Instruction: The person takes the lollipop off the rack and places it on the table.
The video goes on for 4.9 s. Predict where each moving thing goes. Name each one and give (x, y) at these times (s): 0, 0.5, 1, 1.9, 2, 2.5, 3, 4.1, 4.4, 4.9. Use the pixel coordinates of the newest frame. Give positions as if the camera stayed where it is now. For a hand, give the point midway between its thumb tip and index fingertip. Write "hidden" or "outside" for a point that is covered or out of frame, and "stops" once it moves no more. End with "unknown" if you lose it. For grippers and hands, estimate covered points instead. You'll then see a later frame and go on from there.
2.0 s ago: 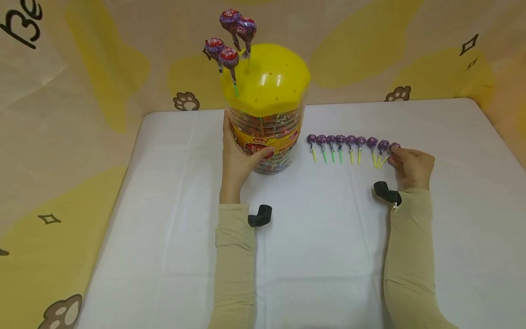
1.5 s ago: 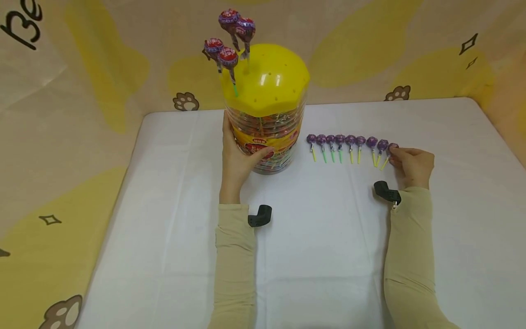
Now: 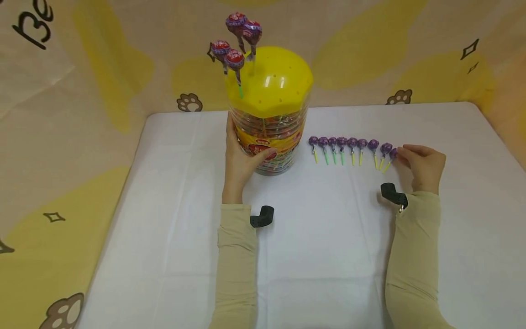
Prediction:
purple lollipop with yellow stick: (252, 43) (252, 43) (252, 43) (252, 43) (252, 43) (252, 43) (254, 42) (291, 47) (316, 61) (372, 88)
right hand: (398, 147) (383, 131) (351, 113) (275, 64) (268, 60) (244, 51) (247, 50) (279, 56) (302, 67) (359, 91)

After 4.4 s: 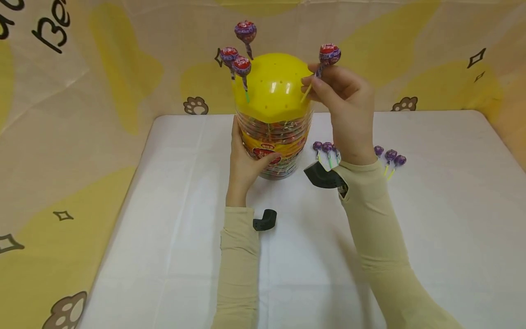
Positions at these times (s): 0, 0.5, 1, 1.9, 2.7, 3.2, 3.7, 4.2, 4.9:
purple lollipop with yellow stick: (321, 68) (377, 95) (406, 119) (424, 145) (414, 167) (408, 168) stops
right hand: (308, 73) (363, 97) (391, 121) (413, 147) (405, 170) (402, 171) (399, 170) (399, 173) (401, 174)

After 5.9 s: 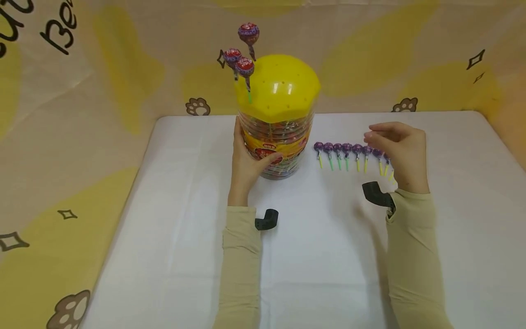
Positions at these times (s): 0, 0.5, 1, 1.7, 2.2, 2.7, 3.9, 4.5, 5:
purple lollipop with yellow stick: (251, 45) (251, 45) (251, 45) (250, 46) (250, 46) (258, 34) (339, 105) (334, 154) (330, 177)
right hand: (366, 131) (322, 97) (281, 69) (250, 46) (248, 46) (254, 35) (334, 106) (331, 157) (328, 176)

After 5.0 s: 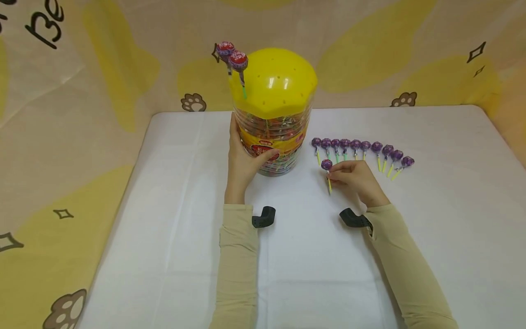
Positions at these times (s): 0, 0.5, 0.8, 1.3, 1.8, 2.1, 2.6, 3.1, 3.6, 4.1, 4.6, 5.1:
right hand: (326, 173) (324, 175) (324, 175) (327, 175) (332, 168) (328, 157) (316, 138) (293, 111) (260, 79) (241, 63) (233, 63) (243, 54)

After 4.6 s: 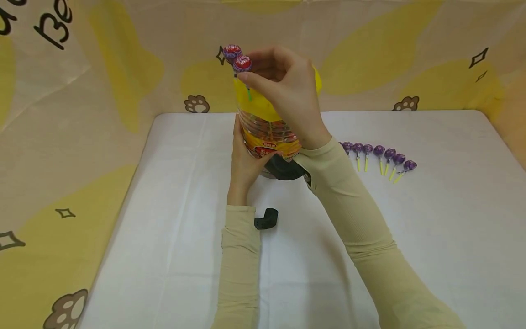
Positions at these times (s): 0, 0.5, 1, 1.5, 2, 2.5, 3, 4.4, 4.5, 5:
purple lollipop with green stick: (246, 77) (253, 69) (272, 75) (303, 104) (330, 127) (344, 147) (350, 161) (343, 175) stops
right hand: (240, 66) (250, 56) (272, 61) (305, 92) (332, 116) (344, 138) (346, 153) (337, 167) stops

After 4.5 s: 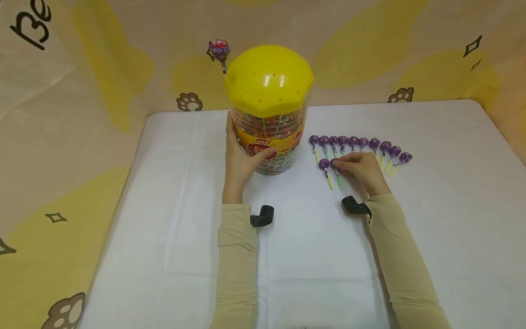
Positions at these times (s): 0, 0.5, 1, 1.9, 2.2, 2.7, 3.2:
right hand: (332, 162) (336, 162) (336, 152) (311, 105) (304, 83) (260, 63) (221, 51)

